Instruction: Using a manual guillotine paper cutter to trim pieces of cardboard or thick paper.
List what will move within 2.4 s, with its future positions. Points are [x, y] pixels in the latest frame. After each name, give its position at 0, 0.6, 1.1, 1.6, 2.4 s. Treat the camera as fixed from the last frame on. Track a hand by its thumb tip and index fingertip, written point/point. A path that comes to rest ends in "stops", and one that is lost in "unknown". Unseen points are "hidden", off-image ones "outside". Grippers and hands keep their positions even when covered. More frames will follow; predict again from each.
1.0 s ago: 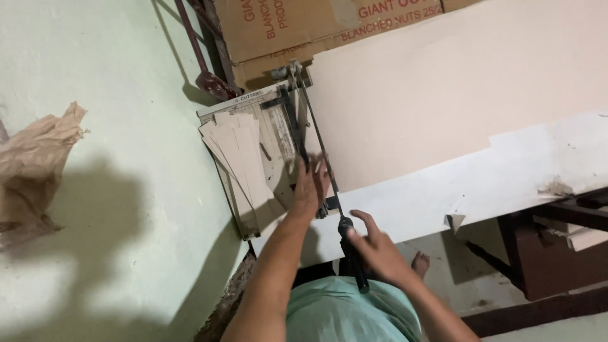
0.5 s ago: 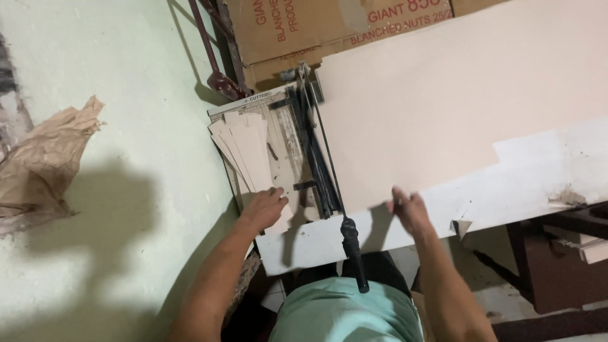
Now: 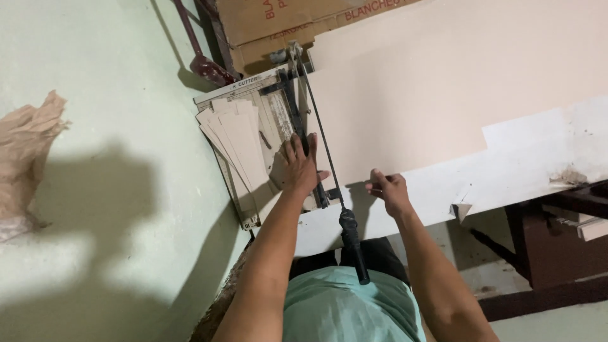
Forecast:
large beige cardboard sheet: [392, 112] [398, 101] [398, 101] [398, 101] [378, 113]
narrow beige cardboard strip: hidden [314, 136] [313, 131] [280, 145] [248, 153]
left hand: [328, 172]/[313, 134] [324, 175]/[310, 137] [325, 175]/[313, 136] [315, 202]/[307, 205] [327, 172]/[314, 137]
right hand: [373, 170]/[372, 175] [348, 232]/[352, 203] [345, 240]/[350, 205] [384, 168]/[392, 171] [364, 172]/[363, 180]

